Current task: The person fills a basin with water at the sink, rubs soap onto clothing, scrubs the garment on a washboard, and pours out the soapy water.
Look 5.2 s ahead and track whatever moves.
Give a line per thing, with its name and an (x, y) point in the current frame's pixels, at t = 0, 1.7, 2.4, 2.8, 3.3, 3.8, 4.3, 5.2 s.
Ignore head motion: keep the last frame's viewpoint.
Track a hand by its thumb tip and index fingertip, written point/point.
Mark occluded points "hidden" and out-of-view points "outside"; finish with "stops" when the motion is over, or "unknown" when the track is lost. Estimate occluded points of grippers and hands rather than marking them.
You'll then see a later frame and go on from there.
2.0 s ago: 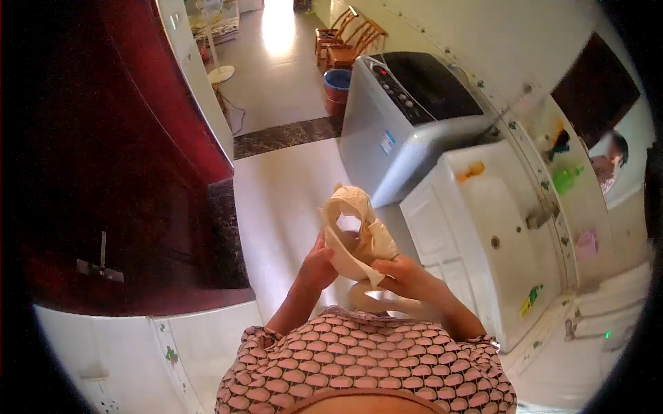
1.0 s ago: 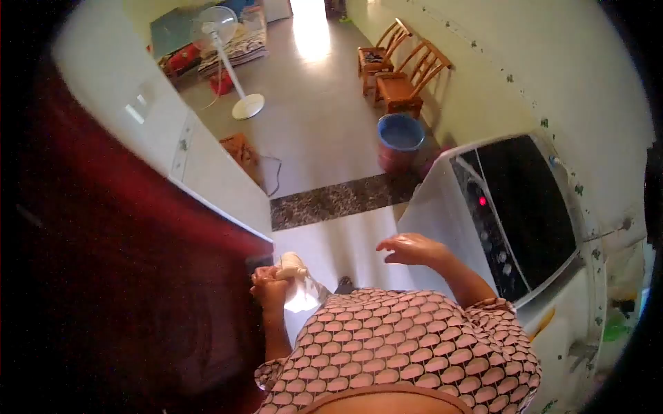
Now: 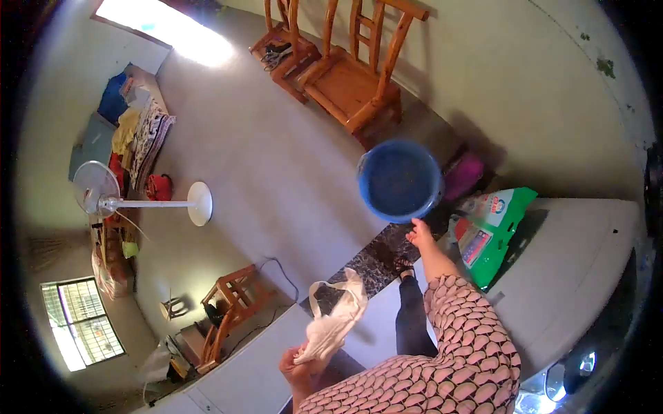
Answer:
beige garment: (334, 323) outside outside outside outside hidden hidden hidden
left hand: (312, 357)/(304, 351) outside outside outside/(555, 409) outside unknown
right hand: (412, 219)/(412, 221) outside unknown

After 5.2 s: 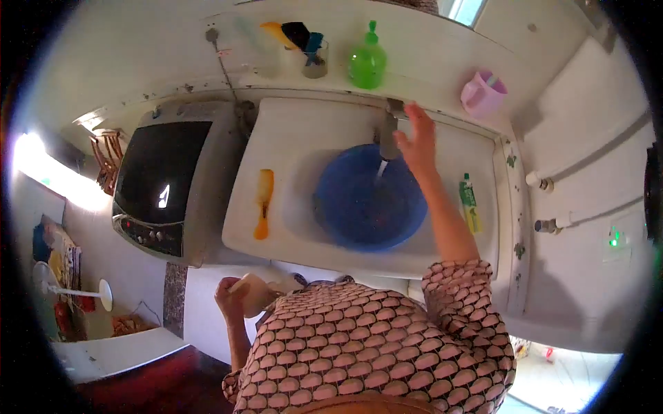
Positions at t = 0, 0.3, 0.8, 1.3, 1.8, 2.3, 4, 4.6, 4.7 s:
beige garment: (259, 293) (267, 295) (267, 292) (258, 303) (306, 317) (394, 355) (235, 324) (183, 261) (231, 232)
blue plastic basin: (370, 198) (370, 198) (384, 206) (416, 280) (421, 385) (476, 366) (416, 307) (374, 203) (375, 194)
left hand: (244, 287)/(238, 282) (255, 290)/(248, 286) (259, 282)/(254, 277) (253, 291)/(251, 286) (304, 316)/(304, 308) (398, 352)/(399, 344) (192, 323)/(197, 311) (59, 270)/(63, 219) (53, 249)/(69, 167)
right hand: (406, 133)/(415, 113) (404, 168)/(412, 142) (429, 227)/(430, 228) (411, 337)/(414, 331) (395, 408)/(394, 409) (468, 383)/(466, 383) (456, 344)/(456, 334) (422, 213)/(424, 215) (422, 203)/(424, 201)

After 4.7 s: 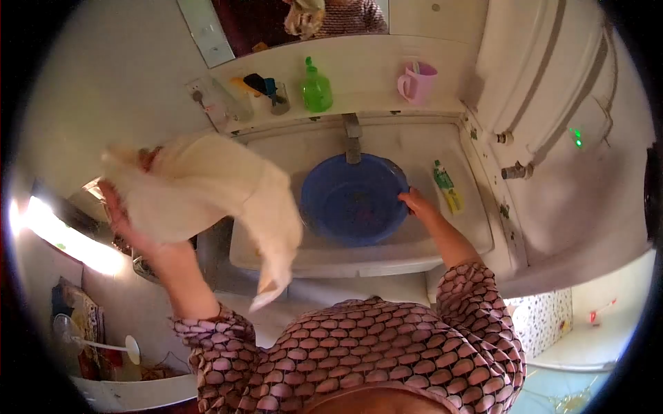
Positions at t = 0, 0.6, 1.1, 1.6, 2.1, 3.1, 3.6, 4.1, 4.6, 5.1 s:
beige garment: (212, 191) (358, 146) (354, 202) (354, 202) (354, 202) (350, 208) (360, 209) (348, 201) (354, 205) (357, 204)
blue plastic basin: (355, 200) (356, 217) (359, 200) (350, 204) (364, 210) (360, 204) stops
left hand: (107, 190)/(125, 153) (342, 135)/(331, 120) (318, 214)/(304, 198) (323, 224)/(324, 227) (337, 248)/(339, 243) (334, 236)/(340, 233) (338, 245)/(334, 235) (336, 245)/(334, 238) (336, 232)/(337, 236) (337, 246)/(336, 235)
right hand: (398, 196)/(401, 195) (392, 175)/(396, 161) (402, 186)/(405, 178) (348, 124)/(354, 120) (376, 175)/(382, 168) (364, 201)/(367, 183) (369, 196)/(373, 192) (358, 211)/(361, 200) (361, 220)/(357, 209) (348, 206)/(362, 189)

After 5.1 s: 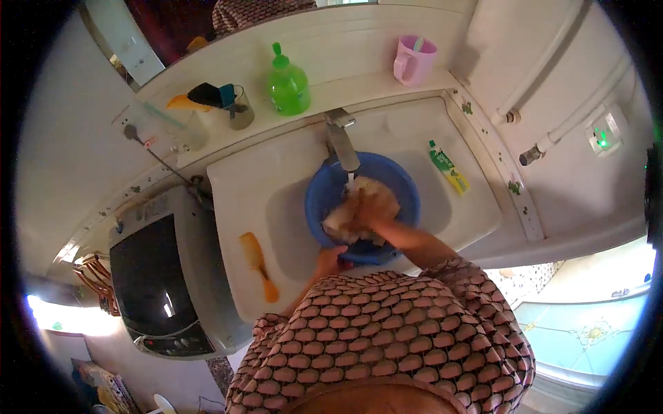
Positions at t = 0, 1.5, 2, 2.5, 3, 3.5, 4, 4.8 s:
metal sink faucet lever: (340, 118) (340, 118) (340, 118) (340, 118) (340, 118) (340, 117) (338, 117) (345, 132)
left hand: (351, 262)/(345, 249) (354, 251)/(346, 251) (348, 244)/(345, 242) (349, 247)/(349, 247) (346, 243)/(340, 243) (320, 228)/(300, 220) (317, 237)/(298, 225) (395, 287)/(395, 271)
right hand: (350, 214)/(360, 191) (380, 206)/(379, 187) (361, 231)/(350, 217) (365, 232)/(351, 217) (382, 162)/(378, 145) (360, 152)/(357, 123) (348, 154)/(336, 132) (466, 286)/(468, 274)

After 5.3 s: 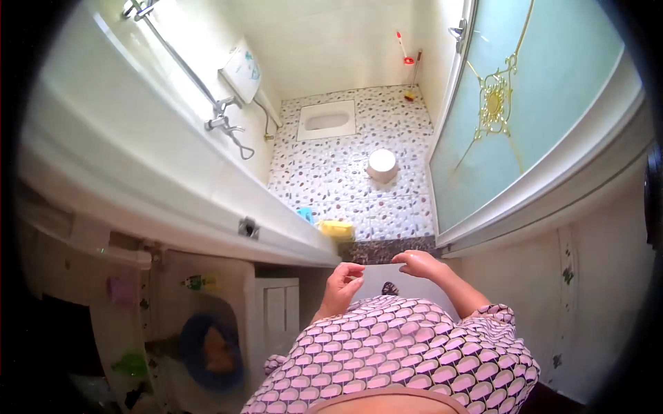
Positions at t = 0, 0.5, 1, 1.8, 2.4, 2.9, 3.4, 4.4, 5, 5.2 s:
yellow soap dish: hidden hidden hidden hidden outside outside outside (309, 49) (245, 126) (244, 136)
pink soap bar: hidden hidden hidden hidden hidden outside outside (308, 46) (244, 122) (243, 133)
left hand: (357, 281)/(357, 271) (359, 183)/(360, 178) (372, 115)/(371, 115) (381, 78)/(380, 79) (335, 66)/(334, 68) (334, 49)/(333, 50) (348, 32)/(347, 33) (302, 49)/(307, 51) (241, 126)/(241, 129) (238, 137)/(243, 139)
right hand: (401, 270)/(394, 261) (415, 201)/(409, 195) (430, 138)/(426, 134) (422, 103)/(419, 102) (373, 50)/(370, 50) outside outside (319, 28)/(315, 27) (231, 97)/(230, 94) (233, 96)/(232, 95)

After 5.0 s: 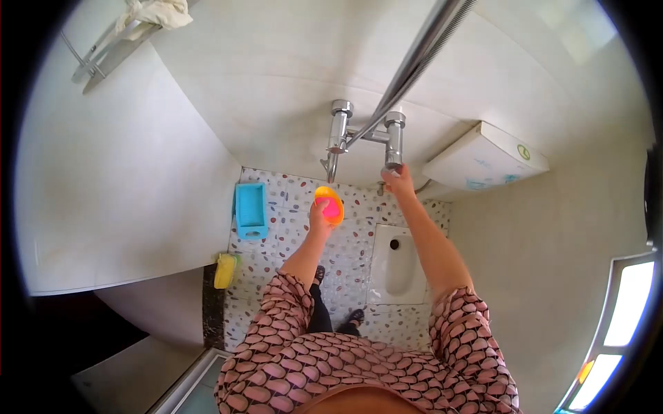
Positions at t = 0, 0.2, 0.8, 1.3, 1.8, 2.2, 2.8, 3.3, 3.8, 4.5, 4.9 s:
yellow soap dish: (328, 206) (324, 192) (324, 210) (349, 197) (326, 201) (323, 190) (324, 192) (366, 200) (494, 232) (476, 241) (317, 307)
pink soap bar: (330, 209) (325, 194) (323, 209) (326, 199) (330, 190) (323, 187) (324, 189) (363, 205) hidden hidden (318, 323)
left hand: (327, 200)/(327, 195) (319, 185)/(321, 187) (324, 213)/(321, 198) (347, 207)/(352, 189) (323, 196)/(330, 193) (319, 188)/(323, 178) (319, 190)/(322, 181) (365, 204)/(366, 199) (488, 252)/(502, 233) (461, 244)/(455, 233) (301, 310)/(315, 289)
right hand: (385, 173)/(397, 163) (386, 178)/(393, 169) (374, 182)/(375, 177) (369, 273)/(368, 267) (394, 179)/(390, 179) (399, 167)/(387, 168) (384, 171)/(382, 173) (358, 220)/(367, 202) (490, 251)/(490, 230) (469, 255)/(473, 240) (329, 330)/(336, 306)

